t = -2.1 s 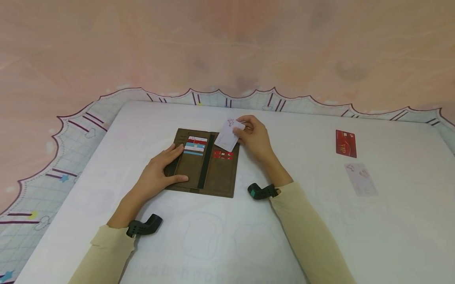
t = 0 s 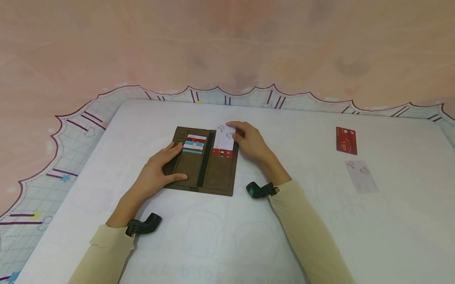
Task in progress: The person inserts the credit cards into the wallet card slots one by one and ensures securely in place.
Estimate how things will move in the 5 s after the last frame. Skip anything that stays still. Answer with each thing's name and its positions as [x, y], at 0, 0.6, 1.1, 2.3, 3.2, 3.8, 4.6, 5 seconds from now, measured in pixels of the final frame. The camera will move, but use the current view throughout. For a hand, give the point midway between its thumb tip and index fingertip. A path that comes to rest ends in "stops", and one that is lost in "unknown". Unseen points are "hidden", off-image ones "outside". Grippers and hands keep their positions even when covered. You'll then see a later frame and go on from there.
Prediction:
white patterned card: [225, 138] [223, 141] [223, 143] [223, 147] stops
right hand: [225, 129] [224, 135] [225, 137] [225, 142] [224, 143] [243, 126] [353, 163] [353, 173]

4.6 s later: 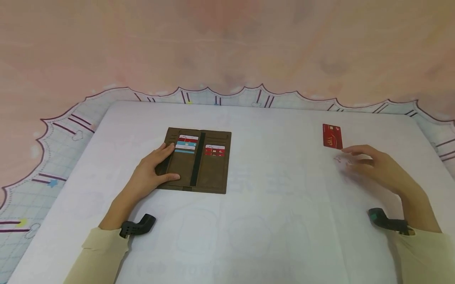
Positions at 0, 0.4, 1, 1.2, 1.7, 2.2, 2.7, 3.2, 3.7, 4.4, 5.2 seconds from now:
white patterned card: [348, 169] [348, 169] [348, 168] [349, 166] [350, 166] [345, 149] [312, 136] [281, 124] [252, 122] [229, 123] [224, 131]
right hand: [339, 157] [340, 167] [335, 165] [337, 165] [344, 154] [343, 137] [310, 125] [279, 112] [250, 112] [229, 117] [223, 123]

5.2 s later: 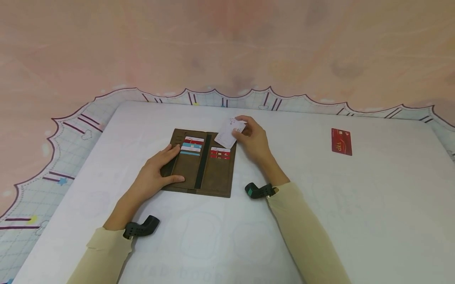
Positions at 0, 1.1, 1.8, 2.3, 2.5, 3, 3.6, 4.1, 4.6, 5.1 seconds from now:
white patterned card: [230, 133] [223, 139] [223, 140] [222, 141] [222, 141] [222, 142] [222, 143] [222, 144] stops
right hand: [230, 125] [221, 132] [221, 136] [221, 137] [221, 137] [220, 139] [222, 138] [222, 140] stops

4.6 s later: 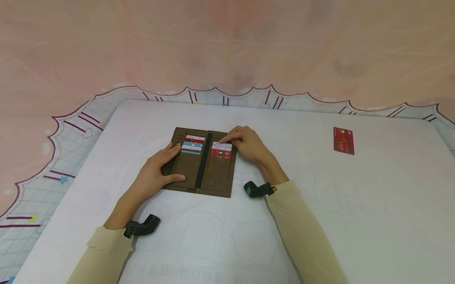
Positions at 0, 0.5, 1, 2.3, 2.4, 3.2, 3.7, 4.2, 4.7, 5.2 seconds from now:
right hand: [222, 141] [222, 142] [224, 139] [344, 130] [345, 133] [338, 138] [336, 137] [337, 136] [342, 131] [345, 124]

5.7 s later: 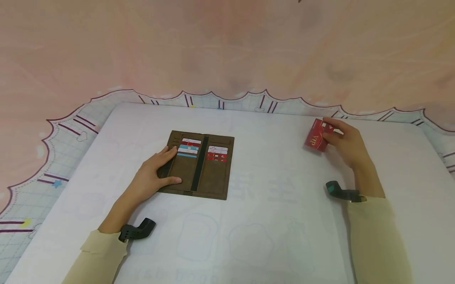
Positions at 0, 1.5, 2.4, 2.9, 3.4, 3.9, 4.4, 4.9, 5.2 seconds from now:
red VIP card: [319, 136] [243, 121] [229, 128] [225, 132] [222, 136] [221, 136] stops
right hand: [320, 125] [243, 112] [227, 122] [225, 125] [222, 128] [220, 130] [219, 134] stops

